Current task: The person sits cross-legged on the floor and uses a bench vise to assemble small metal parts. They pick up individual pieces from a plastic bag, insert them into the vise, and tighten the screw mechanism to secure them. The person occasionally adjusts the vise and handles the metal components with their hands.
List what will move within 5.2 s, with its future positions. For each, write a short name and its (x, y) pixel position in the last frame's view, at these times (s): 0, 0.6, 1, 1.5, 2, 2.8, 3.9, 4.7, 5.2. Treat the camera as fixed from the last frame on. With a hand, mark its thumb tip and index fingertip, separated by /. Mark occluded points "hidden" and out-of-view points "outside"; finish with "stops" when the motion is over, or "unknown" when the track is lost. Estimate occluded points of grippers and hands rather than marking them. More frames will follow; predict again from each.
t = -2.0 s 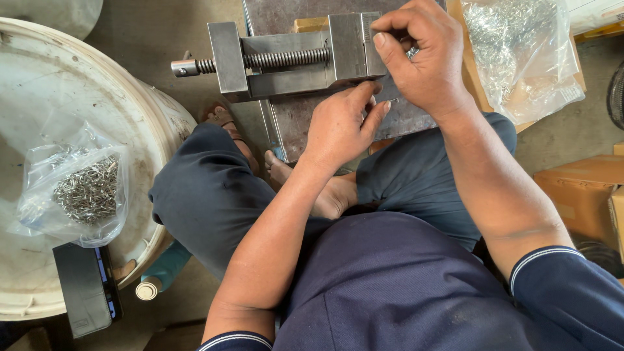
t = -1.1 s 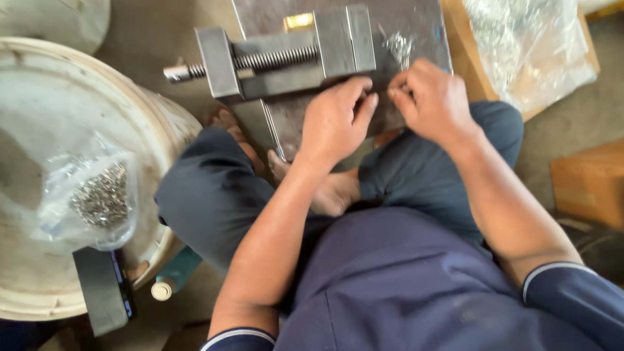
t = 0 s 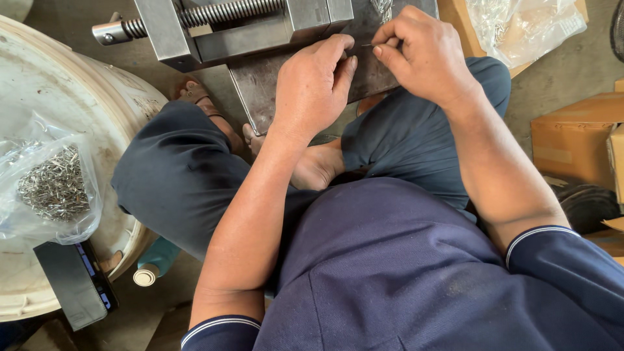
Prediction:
small metal pin: (370, 45) (363, 55) (351, 37) (333, 10) (329, 12) hidden hidden hidden hidden
small metal pin: hidden hidden hidden hidden hidden hidden (383, 55) (376, 55) (397, 50)
left hand: (353, 59)/(349, 45) (354, 66)/(353, 57) (361, 61)/(355, 46) (364, 66)/(358, 49) (363, 66)/(357, 48) (360, 60)/(354, 49) (364, 75)/(356, 54) (367, 76)/(359, 50) (359, 71)/(354, 51)
right hand: (378, 50)/(382, 44) (375, 49)/(372, 52) (382, 34)/(385, 29) (342, 7)/outside outside (390, 49)/(390, 44) (383, 46)/(391, 46) (383, 50)/(391, 47) (408, 30)/(409, 24)

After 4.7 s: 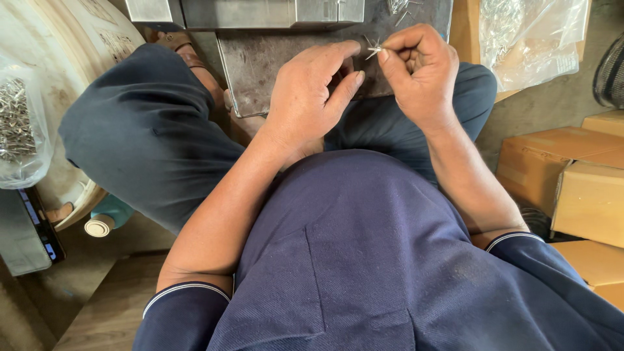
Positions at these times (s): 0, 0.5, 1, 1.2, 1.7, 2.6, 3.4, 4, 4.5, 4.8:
small metal pin: (374, 52) (398, 52) (392, 56) (397, 60) (365, 71) outside hidden hidden hidden hidden
small metal pin: hidden hidden hidden hidden hidden hidden (376, 49) (358, 109) (377, 71) (388, 48)
left hand: (361, 77)/(358, 46) (353, 69)/(352, 46) (356, 71)/(354, 50) (356, 71)/(355, 48) (361, 80)/(358, 77) (354, 68)/(349, 54) (357, 68)/(351, 55) (351, 63)/(347, 46) (356, 65)/(350, 48) (358, 69)/(354, 52)
right hand: (383, 48)/(392, 47) (414, 33)/(416, 27) (403, 62)/(401, 58) (397, 66)/(397, 58) (380, 67)/(375, 68) outside (382, 54)/(387, 53) (365, 114)/(370, 109) (392, 58)/(393, 53) (394, 54)/(396, 50)

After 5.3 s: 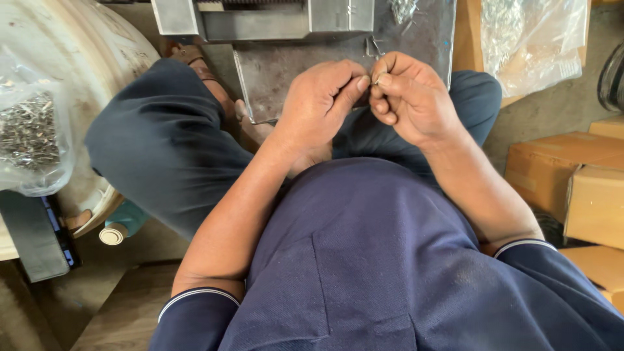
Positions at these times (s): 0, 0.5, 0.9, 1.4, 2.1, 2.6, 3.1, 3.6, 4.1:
small metal pin: (372, 83) (368, 64) (365, 67) (368, 78) (360, 12) hidden hidden hidden hidden
left hand: (365, 82)/(364, 82) (359, 79)/(363, 66) (363, 78)/(362, 74) (367, 88)/(359, 85) (366, 86)/(361, 67) stops
right hand: (387, 78)/(383, 80) (380, 59)/(379, 55) (377, 60)/(375, 63) (373, 76)/(379, 73) (368, 7)/(377, 5) (403, 33)/(407, 32) (389, 61)/(392, 55) (392, 66)/(395, 59) (389, 65)/(385, 61)

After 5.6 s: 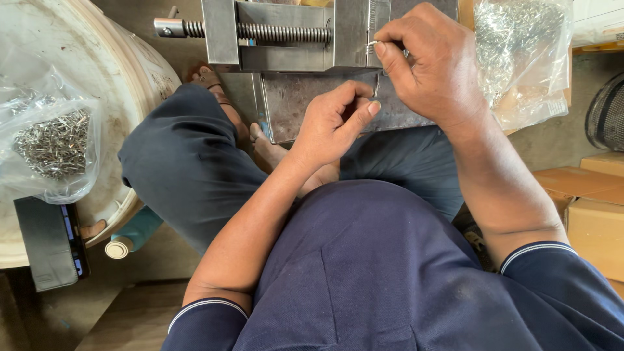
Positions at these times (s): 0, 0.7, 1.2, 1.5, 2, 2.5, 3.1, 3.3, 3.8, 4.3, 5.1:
small metal pin: hidden (386, 71) (381, 87) (378, 98) (387, 74) (374, 48) hidden hidden hidden hidden hidden
small metal pin: hidden hidden hidden hidden hidden (378, 81) (378, 81) (378, 81) (378, 81) (378, 81) (382, 96)
right hand: (380, 41)/(382, 42) (395, 71)/(395, 67) (395, 76)/(397, 76) (396, 94)/(391, 98) (392, 73)/(399, 76) (386, 50)/(393, 49) (399, 50)/(401, 47) (395, 83)/(397, 78) (381, 89)/(386, 89) (397, 94)/(397, 87) (390, 101)/(387, 92)

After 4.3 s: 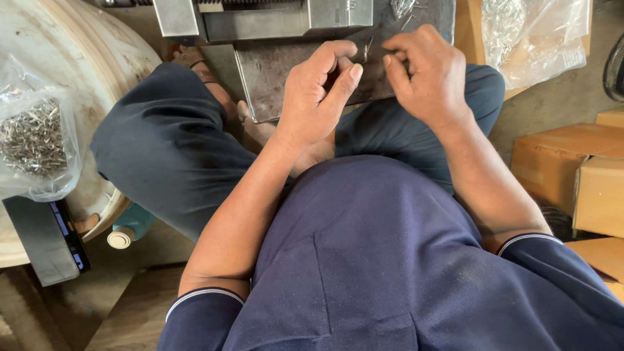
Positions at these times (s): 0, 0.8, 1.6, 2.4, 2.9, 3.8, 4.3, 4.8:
small metal pin: (371, 44) (375, 61) (367, 69) (355, 16) hidden hidden hidden hidden
small metal pin: (366, 54) (366, 54) (366, 54) (366, 54) (366, 54) (366, 73) (367, 72) (358, 16)
left hand: (358, 70)/(354, 56) (359, 72)/(356, 57) (362, 75)/(356, 83) (364, 78)/(358, 67) (357, 68)/(355, 57) (358, 75)/(356, 60) (363, 81)/(359, 84) (363, 78)/(358, 67)
right hand: (392, 57)/(391, 49) (384, 66)/(381, 55) (374, 70)/(374, 67) (368, 13)/(372, 15) (388, 28)/(390, 19) (375, 74)/(378, 72) (379, 75)/(378, 61) (374, 15)/(376, 13)

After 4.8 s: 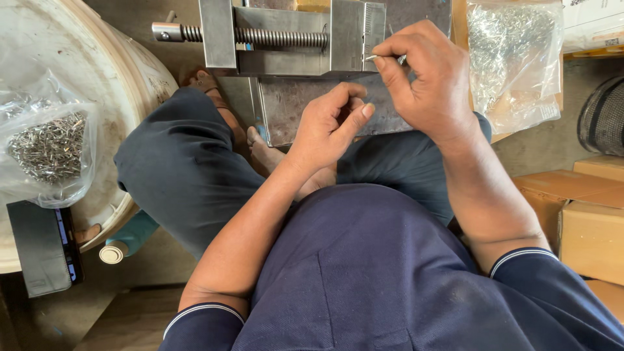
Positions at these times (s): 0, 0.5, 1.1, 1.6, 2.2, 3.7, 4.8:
small metal pin: hidden hidden hidden (397, 98) (392, 99) (379, 79) hidden
right hand: (383, 57)/(385, 56) (377, 60)/(378, 55) (431, 53)/(430, 34) (420, 86)/(420, 79) (398, 105)/(396, 102) (389, 75)/(397, 76) (418, 83)/(421, 79)

